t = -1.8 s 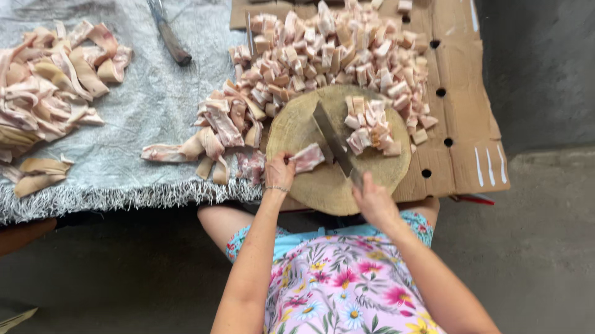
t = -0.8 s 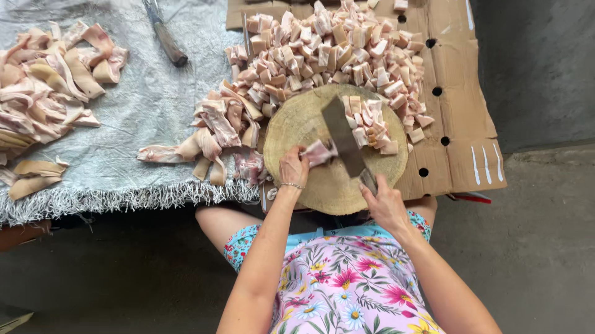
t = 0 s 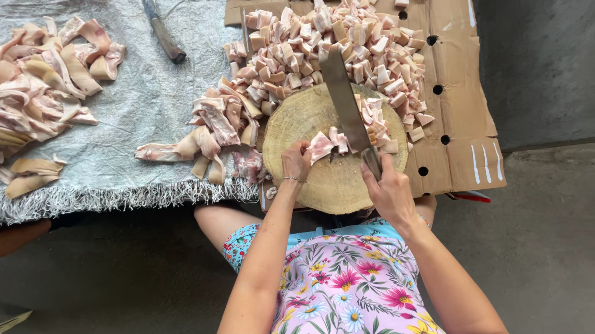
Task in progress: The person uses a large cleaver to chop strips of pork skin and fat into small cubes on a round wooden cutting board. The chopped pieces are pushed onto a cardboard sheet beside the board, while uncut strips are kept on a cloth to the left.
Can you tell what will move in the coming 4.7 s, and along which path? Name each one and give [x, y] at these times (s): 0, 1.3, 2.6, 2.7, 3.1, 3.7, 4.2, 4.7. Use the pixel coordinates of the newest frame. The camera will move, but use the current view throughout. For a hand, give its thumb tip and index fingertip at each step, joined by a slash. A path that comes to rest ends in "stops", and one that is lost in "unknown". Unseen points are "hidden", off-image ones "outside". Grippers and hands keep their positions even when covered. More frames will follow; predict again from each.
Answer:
large cleaver: [348, 111] [342, 138] [415, 127] [412, 135] [403, 102] [406, 37] [366, 49] [383, 5]
pinkish pork skin strip: [319, 148] [321, 150] [330, 128] hidden hidden hidden hidden hidden
small heap of pork cubes: [375, 122] [375, 122] [371, 117] [374, 115] [399, 75] [380, 11] hidden hidden
large pile of pork cubes: [325, 51] [325, 51] [325, 51] [325, 51] [325, 51] [339, 52] [330, 56] [333, 43]
left hand: [310, 150]/[308, 144] [310, 146]/[310, 141] [334, 141]/[321, 116] [351, 158]/[336, 118] [376, 119]/[367, 85] [316, 46]/[319, 13] [332, 60]/[335, 35] [312, 10]/outside
right hand: [364, 167]/[375, 160] [358, 183]/[370, 180] [406, 174]/[419, 172] [406, 178]/[418, 181] [386, 145]/[393, 149] [397, 81]/[404, 85] [379, 88]/[391, 82] [388, 57]/[394, 60]

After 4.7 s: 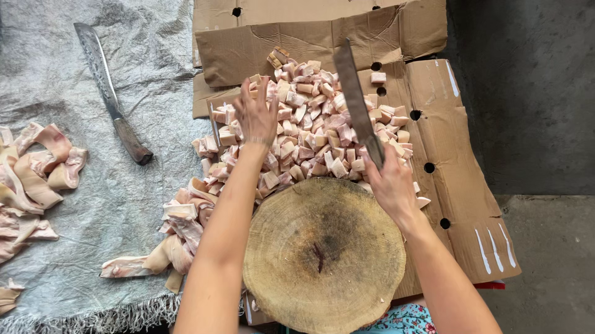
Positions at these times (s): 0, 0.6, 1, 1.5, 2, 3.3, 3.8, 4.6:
large cleaver: [356, 102] [353, 112] [355, 207] [357, 252] [359, 252] [342, 257] [323, 264] [329, 249]
large pile of pork cubes: [307, 125] [306, 134] [296, 172] stops
pale pork fat strip: hidden hidden hidden [194, 242] outside [300, 306] [304, 312] [297, 290]
left hand: [278, 100]/[267, 79] [282, 118]/[282, 85] [216, 176]/[212, 178] [217, 227]/[202, 225] [216, 268]/[233, 263] [287, 268]/[281, 258] [287, 275]/[279, 265] [291, 260]/[286, 252]
right hand: [369, 160]/[376, 156] [357, 152]/[369, 150] [372, 266]/[380, 258] [366, 308]/[381, 294] [370, 308]/[385, 295] [360, 311]/[370, 290] [344, 316]/[356, 298] [354, 311]/[366, 299]

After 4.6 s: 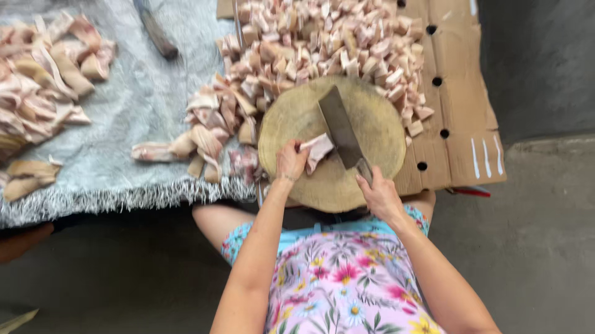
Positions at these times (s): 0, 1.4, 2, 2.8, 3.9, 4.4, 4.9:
large cleaver: [343, 133] [353, 105] [322, 106] [347, 119] [340, 129] [313, 152] [353, 128]
small heap of pork cubes: hidden [346, 134] [346, 134] [346, 134] [346, 134] [346, 134] [352, 115]
left hand: [308, 153]/[303, 148] [294, 151]/[290, 142] [320, 159]/[317, 142] [307, 147]/[318, 130] [314, 149]/[314, 140] [248, 152]/[241, 144] [205, 159]/[199, 158]
right hand: [359, 182]/[369, 178] [356, 179]/[369, 170] [336, 144]/[347, 140] [366, 173]/[376, 164] [359, 171]/[364, 171] [341, 188]/[352, 180] [366, 170]/[379, 166]

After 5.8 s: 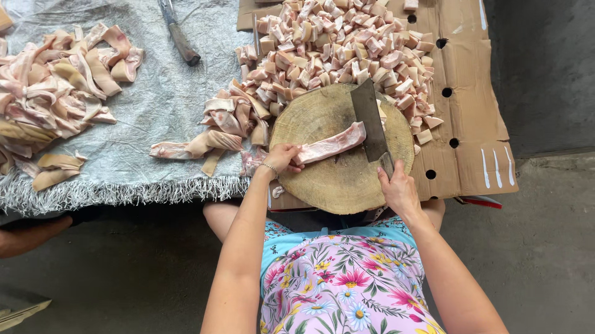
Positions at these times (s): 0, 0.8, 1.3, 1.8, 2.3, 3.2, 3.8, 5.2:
large cleaver: [371, 125] [363, 118] [363, 96] [357, 128] [350, 114] [349, 133] [347, 132] [394, 81]
long pork skin strip: [330, 145] [314, 153] [314, 152] [312, 153] [315, 152] [311, 156] [317, 151] [335, 147]
left hand: [301, 145]/[305, 151] [286, 163]/[280, 157] [286, 163]/[281, 155] [284, 164]/[280, 157] [287, 166]/[283, 157] [290, 164]/[286, 159] [301, 156]/[295, 149] [319, 152]/[314, 146]
right hand: [379, 168]/[393, 163] [374, 174]/[387, 167] [374, 169]/[387, 162] [374, 171]/[382, 173] [359, 166]/[373, 160] [367, 176]/[377, 176] [362, 185]/[375, 180] [385, 165]/[397, 163]

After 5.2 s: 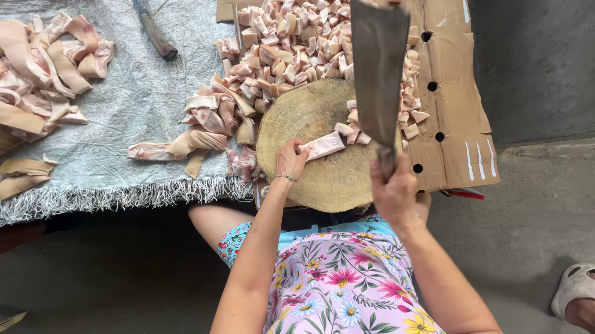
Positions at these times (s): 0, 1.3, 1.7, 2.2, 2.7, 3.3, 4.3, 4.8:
large cleaver: [380, 79] [344, 105] [321, 141] [351, 111] [335, 139] [361, 128] [355, 128] [351, 126]
long pork skin strip: [322, 146] [318, 145] [315, 146] [309, 147] hidden hidden hidden hidden
small heap of pork cubes: [352, 125] [352, 125] [352, 125] [352, 125] [345, 119] [369, 112] stops
short thick pork strip: [209, 141] [209, 141] [209, 141] [209, 141] [209, 141] [211, 138] [333, 139] [308, 142]
left hand: [306, 151]/[301, 145] [309, 147]/[307, 142] [308, 144]/[303, 142] [289, 152]/[286, 143] [175, 156]/[173, 153] [221, 143]/[218, 135] [321, 148]/[318, 139] [300, 157]/[293, 153]
right hand: [373, 164]/[385, 161] [360, 168]/[371, 161] [337, 191]/[351, 181] [363, 175]/[371, 171] [355, 180]/[367, 174] [373, 172]/[384, 170] [366, 178]/[378, 169] [363, 178]/[377, 169]

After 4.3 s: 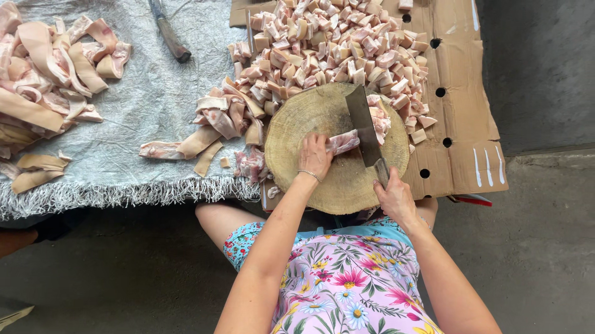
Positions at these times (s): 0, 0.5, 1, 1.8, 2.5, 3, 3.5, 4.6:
large cleaver: [364, 131] [360, 129] [362, 128] [330, 151] [335, 150] [355, 132] [338, 159] [336, 160]
short thick pork strip: [342, 142] [316, 145] [313, 147] [327, 151] [329, 148] [328, 149] [329, 151] [331, 153]
left hand: [330, 151]/[326, 141] [309, 160]/[301, 156] [312, 152]/[305, 138] [323, 154]/[311, 141] [325, 148]/[317, 136] [326, 147]/[314, 138] [322, 144]/[313, 139] [319, 147]/[315, 143]
right hand: [375, 182]/[387, 172] [372, 181]/[386, 172] [374, 179]/[387, 170] [352, 199]/[361, 183] [359, 199]/[366, 185] [366, 179]/[374, 167] [359, 208]/[369, 195] [366, 211]/[372, 198]

